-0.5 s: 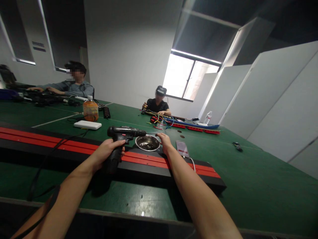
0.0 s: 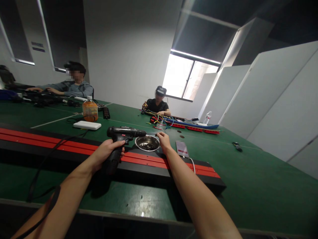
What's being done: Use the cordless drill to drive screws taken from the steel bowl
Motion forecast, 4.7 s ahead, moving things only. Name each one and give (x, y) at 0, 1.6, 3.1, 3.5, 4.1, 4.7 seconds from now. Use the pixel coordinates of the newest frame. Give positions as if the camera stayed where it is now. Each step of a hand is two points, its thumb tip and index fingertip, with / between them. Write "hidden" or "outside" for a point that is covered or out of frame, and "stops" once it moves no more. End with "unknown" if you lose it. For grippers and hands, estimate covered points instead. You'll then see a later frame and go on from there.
black cordless drill: (121, 140) hidden hidden (114, 123) (118, 138) (118, 138)
right hand: (157, 134)/(156, 136) (156, 136)/(154, 140) (144, 149)/(147, 145) (145, 149)/(147, 146) (156, 133)/(157, 135) unknown

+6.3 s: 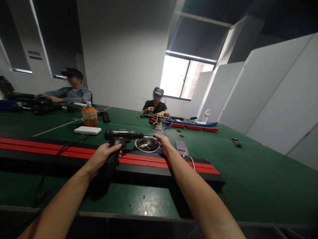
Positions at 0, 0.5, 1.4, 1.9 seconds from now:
black cordless drill: (118, 141) (118, 141) (116, 137) (124, 130)
left hand: (123, 146)/(121, 149) (123, 146)/(120, 149) (110, 146)/(109, 136) (120, 137)/(118, 131)

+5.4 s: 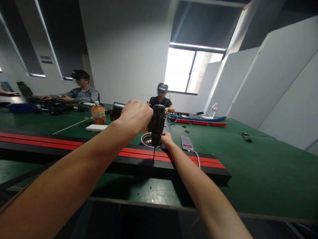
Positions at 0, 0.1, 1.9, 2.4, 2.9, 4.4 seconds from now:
black cordless drill: (153, 120) (154, 120) (124, 130) (128, 136) (128, 137) (119, 127)
left hand: (149, 125)/(146, 120) (150, 124)/(146, 119) (130, 132)/(128, 137) (134, 139)/(132, 142) (133, 139)/(132, 142) (121, 133)/(119, 133)

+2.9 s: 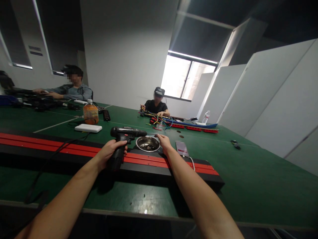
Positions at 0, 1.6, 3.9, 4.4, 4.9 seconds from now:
black cordless drill: (123, 139) (114, 128) (144, 125) (130, 131) (117, 136)
left hand: (128, 143)/(127, 145) (116, 135)/(113, 135) (136, 129)/(137, 123) unknown
right hand: (156, 133)/(155, 137) (156, 135)/(155, 138) (145, 149)/(147, 143) (147, 149)/(148, 148) unknown

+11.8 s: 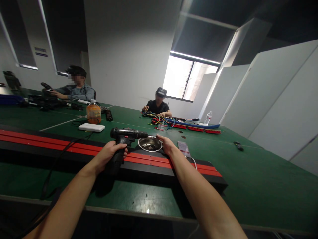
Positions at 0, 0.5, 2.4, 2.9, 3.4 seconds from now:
black cordless drill: (122, 140) (122, 140) hidden (128, 129) (151, 124)
right hand: (156, 136)/(155, 137) (156, 136)/(155, 137) (152, 141)/(153, 141) (151, 143)/(153, 142) (151, 145)/(152, 142)

